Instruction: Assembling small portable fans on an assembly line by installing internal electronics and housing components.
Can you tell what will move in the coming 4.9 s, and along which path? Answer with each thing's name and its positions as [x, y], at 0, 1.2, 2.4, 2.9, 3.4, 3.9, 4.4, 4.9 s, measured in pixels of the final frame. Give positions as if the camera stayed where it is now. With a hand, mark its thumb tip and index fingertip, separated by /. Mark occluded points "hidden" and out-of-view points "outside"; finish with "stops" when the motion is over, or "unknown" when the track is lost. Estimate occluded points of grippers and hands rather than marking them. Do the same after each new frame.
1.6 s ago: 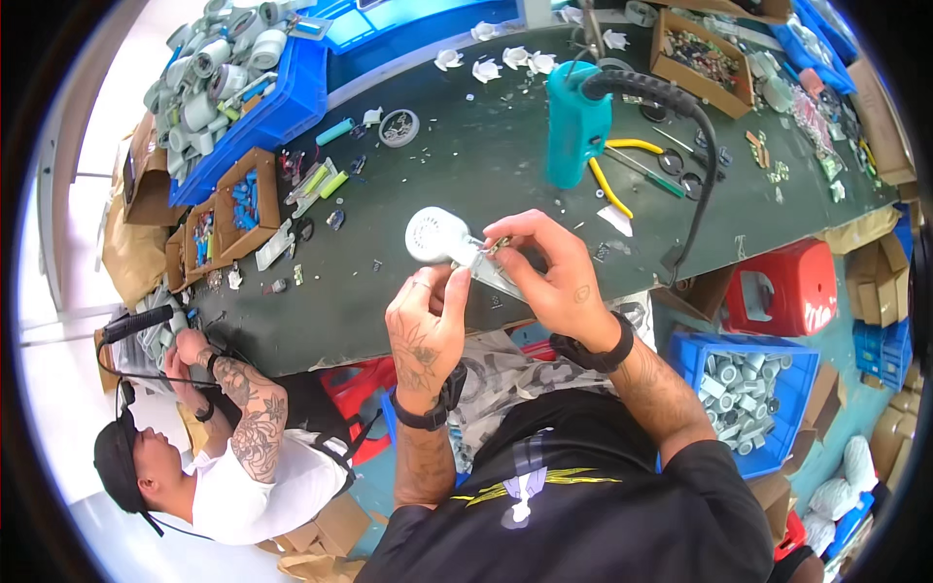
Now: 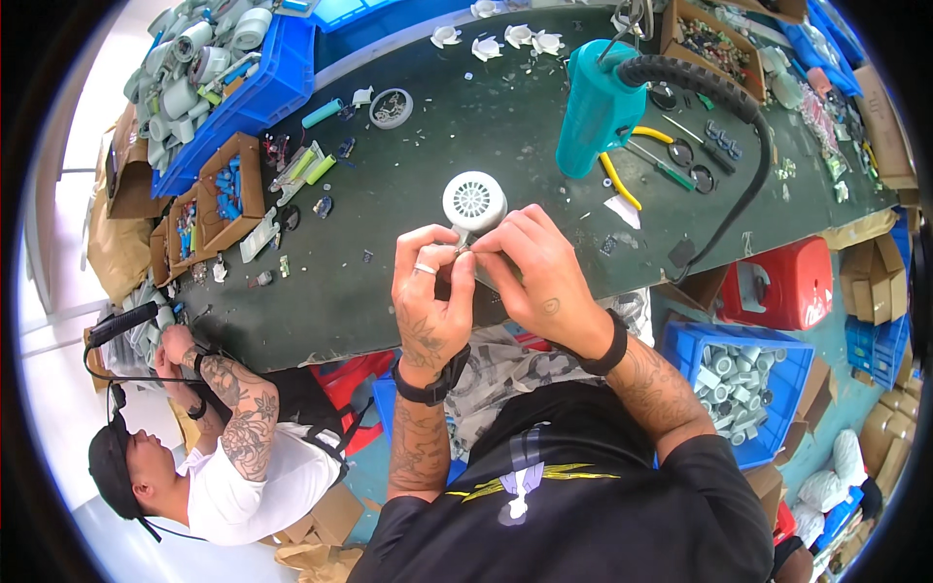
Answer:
right hand: [489, 258]/[490, 252] [487, 263]/[488, 258] [483, 264]/[484, 257] [482, 265]/[487, 259] [498, 250]/[502, 245] [525, 235]/[524, 223] [523, 235]/[525, 206] [533, 228]/[536, 203]

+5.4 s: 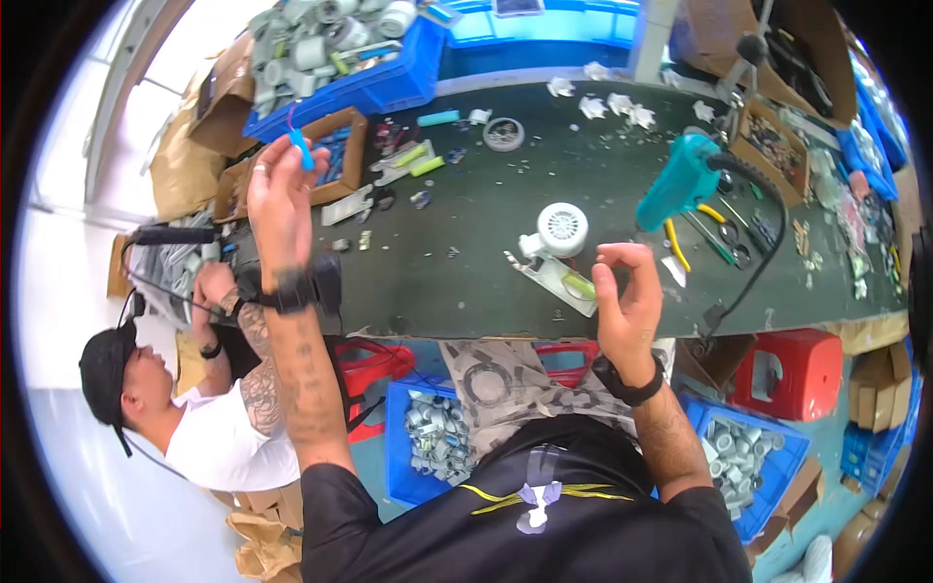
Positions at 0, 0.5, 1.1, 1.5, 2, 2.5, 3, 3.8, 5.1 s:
blue battery with wires: [300, 149] [582, 324] hidden hidden hidden hidden hidden [576, 259] hidden
left hand: [297, 155]/[300, 142] [567, 334]/[566, 316] [504, 268]/[500, 252] [523, 271]/[524, 245] [521, 276]/[520, 256] [524, 278]/[523, 260] [527, 279]/[526, 261] [517, 268]/[499, 250] [549, 295]/[539, 285]
right hand: [601, 269]/[604, 254] [591, 300]/[584, 281] [575, 257]/[565, 252] [561, 270]/[553, 257] [550, 277]/[547, 266] [552, 279]/[557, 270] [549, 280]/[554, 272] [553, 256]/[571, 203] [561, 273]/[576, 203]

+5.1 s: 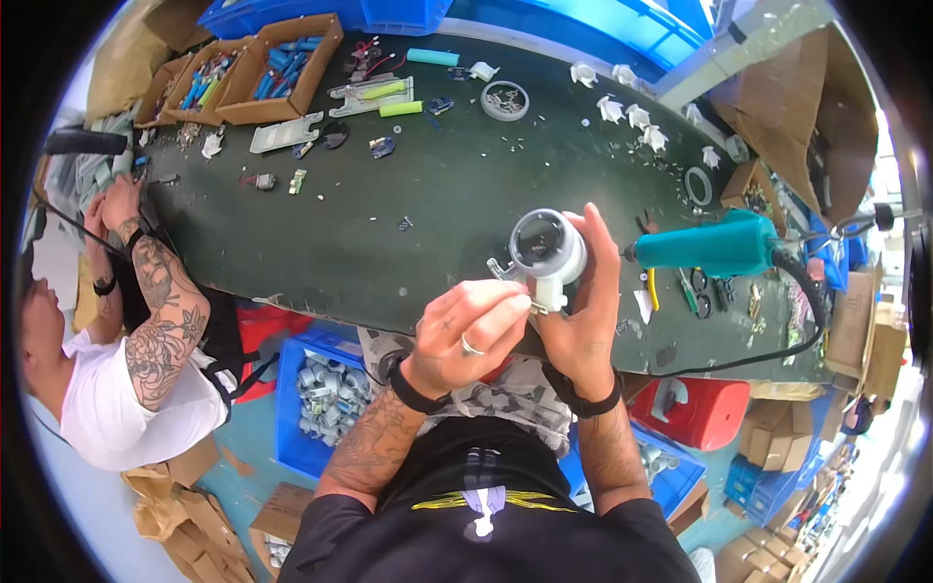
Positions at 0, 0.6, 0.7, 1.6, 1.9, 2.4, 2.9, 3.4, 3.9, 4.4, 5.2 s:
white round fan head with wired circuit board: [547, 248] [616, 386] [621, 460] [579, 444] [502, 514] [424, 519] [446, 323] [442, 181] [488, 174] [515, 163] [528, 166]
pale plastic fan handle shell: [532, 295] [532, 295] [532, 295] [532, 295] [532, 295] [532, 295] [532, 295] [532, 295] [559, 284] [565, 317] [510, 366]
lime green battery: [547, 303] [547, 303] [547, 303] [547, 303] [547, 303] [547, 303] [547, 303] [565, 301] [582, 299] [581, 330] [539, 371]
blue battery with wires: hidden hidden hidden hidden hidden hidden [456, 411] [482, 261] stops
left hand: [520, 305]/[525, 299] [528, 429]/[528, 444] [529, 492]/[518, 510] [517, 488]/[500, 513] [508, 516]/[476, 532] [422, 488]/[387, 472] [407, 384]/[375, 370] [433, 202]/[422, 182] [506, 251]/[509, 225] [511, 180]/[522, 128] [505, 363]/[513, 350]
right hand: [535, 281]/[585, 215] [530, 379]/[677, 367] [524, 432]/[700, 462] [507, 440]/[636, 435] [492, 502]/[540, 507] [451, 501]/[486, 511] [436, 345]/[502, 263] [507, 242]/[527, 191] [557, 298]/[575, 281] [565, 322]/[580, 305] [528, 382]/[533, 374]

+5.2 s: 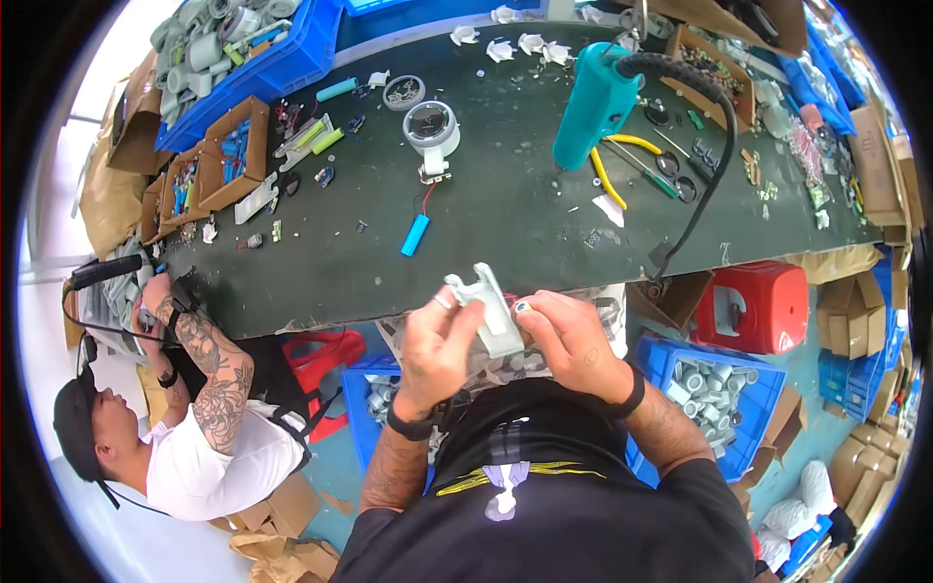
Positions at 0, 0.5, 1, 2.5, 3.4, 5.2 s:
pale plastic fan handle shell: [488, 310] [423, 274] [429, 271] [474, 247] [462, 257] [445, 254]
lime green battery: [522, 308] [627, 336] hidden hidden hidden hidden
blue battery with wires: [415, 235] [415, 235] hidden [516, 239] [480, 257] [465, 267]
left hand: [486, 310]/[492, 296] [407, 256]/[421, 227] [393, 242]/[435, 221] [445, 244]/[469, 217] [439, 255]/[454, 222] [457, 253]/[454, 220]
right hand: [519, 322]/[522, 313] [622, 330]/[607, 328] [658, 221]/[656, 223] [524, 251]/[516, 219] [491, 274]/[497, 247] [485, 281]/[493, 262]

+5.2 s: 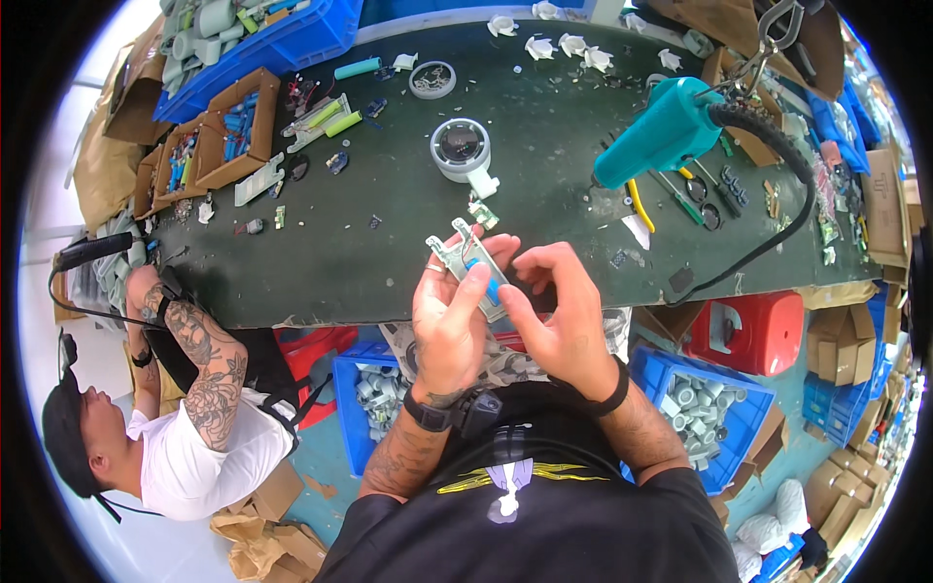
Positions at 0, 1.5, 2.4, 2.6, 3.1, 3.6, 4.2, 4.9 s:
pale plastic fan handle shell: [466, 267] [437, 252] [466, 246] [464, 249] [466, 246] [464, 249] [452, 255] [451, 275]
blue battery with wires: [485, 281] [447, 289] [462, 271] [461, 277] [468, 277] [465, 277] [454, 270] [451, 305]
left hand: [480, 266]/[475, 227] [438, 252]/[442, 226] [463, 269]/[463, 229] [468, 268]/[470, 238] [472, 269]/[474, 242] [471, 269]/[473, 245] [468, 263]/[472, 233] [447, 261]/[458, 236]
right hand: [505, 297]/[515, 279] [489, 267]/[479, 230] [499, 260]/[495, 247] [496, 256]/[491, 242] [499, 252]/[497, 239] [498, 251]/[497, 240] [484, 257]/[487, 250] [476, 268]/[496, 249]

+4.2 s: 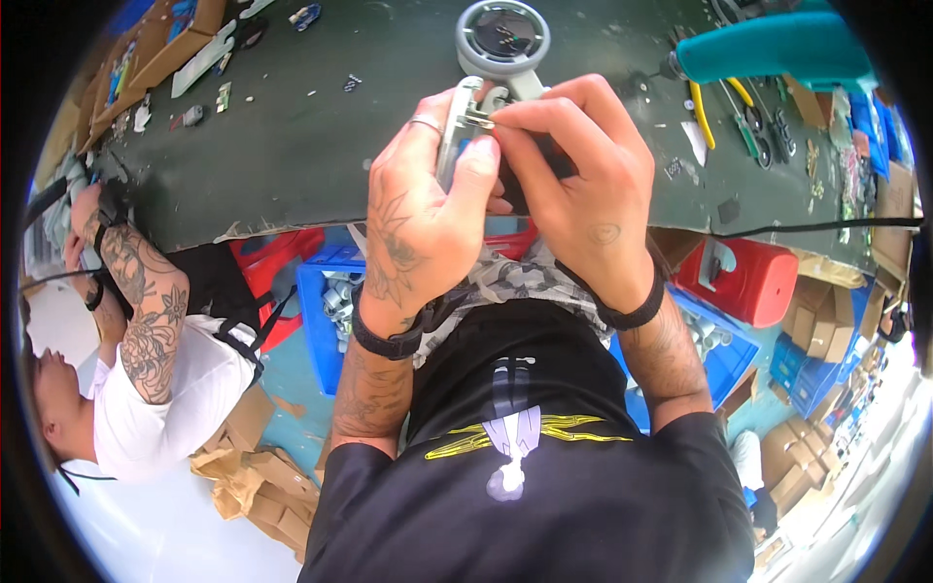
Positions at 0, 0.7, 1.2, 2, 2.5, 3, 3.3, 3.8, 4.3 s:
white round fan head with wired circuit board: [503, 38] [503, 38] [503, 38] [503, 38] [504, 71] [549, 87] [562, 91] [558, 90] [555, 94]
pale plastic fan handle shell: [459, 128] [458, 155] [464, 158] [458, 158] [453, 158] [431, 160] [432, 155] stops
blue battery with wires: [461, 150] [455, 198] [455, 197] [455, 197] hidden hidden hidden hidden hidden
left hand: [484, 141]/[488, 102] [455, 133]/[470, 104] [453, 156]/[467, 123] [440, 143]/[461, 116] [465, 155]/[469, 127] [464, 161]/[444, 136] [456, 160]/[440, 130] [450, 156]/[435, 126] [450, 153]/[435, 127]
right hand: [508, 134]/[516, 123] [496, 148]/[528, 124] [486, 164]/[542, 123] [519, 165]/[555, 132] [530, 137]/[552, 43] [537, 141]/[580, 49] [539, 148]/[593, 54] [534, 149]/[590, 52] [529, 149]/[590, 52]

